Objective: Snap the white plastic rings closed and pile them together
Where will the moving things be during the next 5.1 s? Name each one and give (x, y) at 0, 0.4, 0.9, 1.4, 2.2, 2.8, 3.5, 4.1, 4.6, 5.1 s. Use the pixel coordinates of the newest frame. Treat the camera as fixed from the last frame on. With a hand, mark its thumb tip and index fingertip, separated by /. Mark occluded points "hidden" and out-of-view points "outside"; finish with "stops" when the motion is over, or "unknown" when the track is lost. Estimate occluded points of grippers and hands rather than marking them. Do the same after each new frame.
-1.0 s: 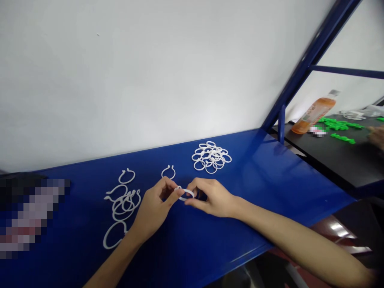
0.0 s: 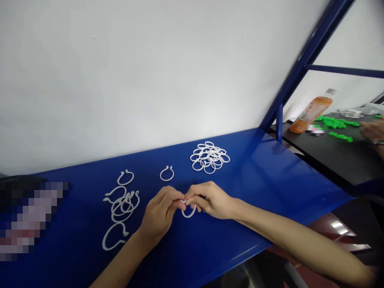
white plastic ring: (188, 208) (209, 165) (223, 166) (223, 171) stops
white plastic ring: (167, 174) (167, 174) (169, 187) (172, 189) (188, 192) (192, 204) (189, 212) (226, 152) (228, 158) (230, 160)
left hand: (181, 198)/(183, 200) (177, 187)/(173, 175) (175, 189)/(169, 177) (177, 190)/(171, 177) (184, 194)/(184, 183) (185, 197)/(184, 196) (183, 203)/(178, 204) (139, 173)/(137, 173) (136, 175)/(127, 177) (136, 172)/(123, 170)
right hand: (187, 201)/(184, 205) (211, 163)/(203, 162) (224, 159)/(221, 162) (221, 157)/(220, 158) (190, 189)/(190, 189) (188, 197)/(188, 201) (195, 202)/(188, 205) (229, 148)/(222, 147) (231, 155)/(226, 155) (231, 155)/(228, 153)

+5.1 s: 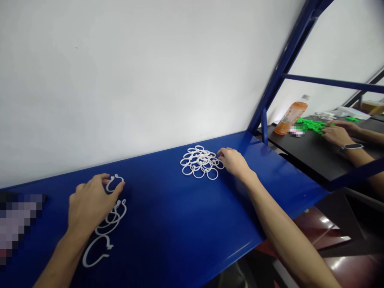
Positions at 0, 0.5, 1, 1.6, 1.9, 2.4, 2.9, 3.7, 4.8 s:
white plastic ring: (115, 184) (126, 182) (144, 182) (175, 203) (175, 212) (178, 193) (217, 152) (217, 156) hidden
white plastic ring: hidden hidden hidden (118, 210) (118, 210) (118, 210) (118, 210) (121, 206) (175, 204)
left hand: (123, 180)/(109, 178) (132, 179)/(123, 174) (151, 185)/(140, 175) (169, 196)/(167, 191) (168, 201)/(171, 207) (171, 200)/(169, 203) (121, 188)/(122, 184) (123, 197)/(125, 193) (168, 202)/(172, 193)
right hand: (220, 157)/(218, 155) (220, 156)/(216, 154) (214, 150)/(212, 148) (177, 196)/(175, 196) (177, 206)/(174, 208) (179, 184)/(179, 184) (219, 148)/(219, 148) (218, 151)/(218, 150) (178, 202)/(176, 196)

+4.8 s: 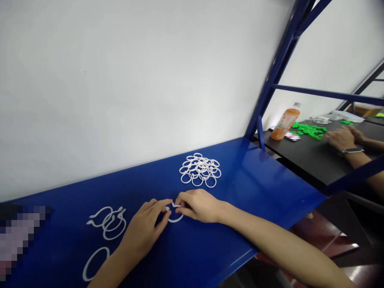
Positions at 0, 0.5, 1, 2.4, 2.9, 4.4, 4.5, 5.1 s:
white plastic ring: (175, 213) (180, 218) (179, 226) (209, 160) (207, 158) hidden hidden hidden
white plastic ring: (115, 229) (115, 229) (115, 229) (115, 229) (115, 229) (170, 223) (171, 224) (168, 205)
white plastic ring: (112, 221) (112, 221) (112, 221) (112, 221) (115, 220) (146, 220) stops
left hand: (168, 211)/(172, 202) (173, 215)/(174, 213) (170, 216)/(168, 216) (112, 208)/(123, 199) (119, 205)/(127, 203) (167, 209)/(167, 211) (168, 211)/(167, 214) (165, 208)/(164, 210)
right hand: (177, 211)/(175, 204) (177, 212)/(177, 212) (176, 219)/(174, 222) (208, 158)/(205, 159) (209, 155)/(205, 156) (169, 217)/(170, 218) (171, 218)/(173, 219) (173, 203)/(167, 200)

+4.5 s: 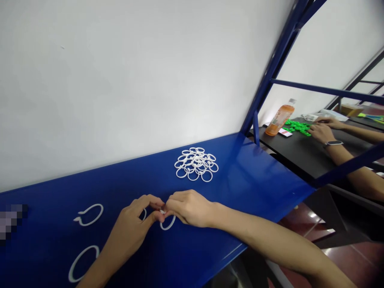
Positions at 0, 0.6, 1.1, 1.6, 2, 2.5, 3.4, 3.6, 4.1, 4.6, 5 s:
white plastic ring: (167, 220) (164, 200) (205, 156) (208, 156) hidden hidden hidden hidden hidden hidden hidden
white plastic ring: (141, 214) (141, 214) (141, 214) (139, 224) (153, 207) (163, 201) (170, 209) (167, 203) (169, 207) (208, 154) (210, 155)
white plastic ring: (91, 215) (91, 215) (91, 215) (91, 215) (91, 215) (91, 215) (91, 215) (91, 215) (91, 215) (112, 209) (127, 205)
left hand: (164, 207)/(162, 210) (160, 204)/(159, 206) (134, 206)/(141, 196) (147, 210)/(144, 212) (149, 202)/(144, 210) (160, 205)/(153, 214) (163, 206)/(156, 212) (159, 202)/(151, 206) (158, 206)/(149, 217) (128, 193)/(114, 189) (131, 199)/(135, 200)
right hand: (166, 213)/(168, 215) (168, 199)/(162, 196) (204, 155)/(200, 156) (207, 153)/(206, 153) (181, 178)/(179, 171) (168, 197)/(168, 200) (164, 209)/(162, 203) (159, 226)/(161, 202) (161, 228)/(168, 216) (204, 156)/(201, 148) (205, 157)/(204, 150)

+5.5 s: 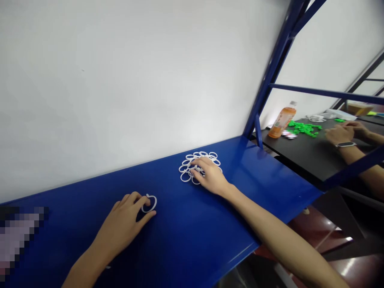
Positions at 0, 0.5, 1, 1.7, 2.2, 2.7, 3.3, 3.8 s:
white plastic ring: (149, 204) (169, 212) (166, 205) (172, 214) (174, 214) (217, 166) hidden hidden
white plastic ring: (99, 262) (99, 262) (99, 262) (99, 262) (99, 262) (99, 262) (165, 209) (166, 199)
left hand: (153, 209)/(150, 204) (165, 207)/(167, 210) (161, 207)/(168, 204) (163, 206)/(165, 212) (162, 208)/(165, 211) (112, 227)/(117, 215) (161, 201)/(160, 203) (161, 195)/(161, 189)
right hand: (192, 171)/(189, 165) (172, 213)/(174, 205) (169, 201)/(171, 200) (174, 207)/(170, 211) (173, 212)/(170, 212) (213, 163)/(213, 164) (212, 175)/(211, 173) (180, 181)/(181, 180)

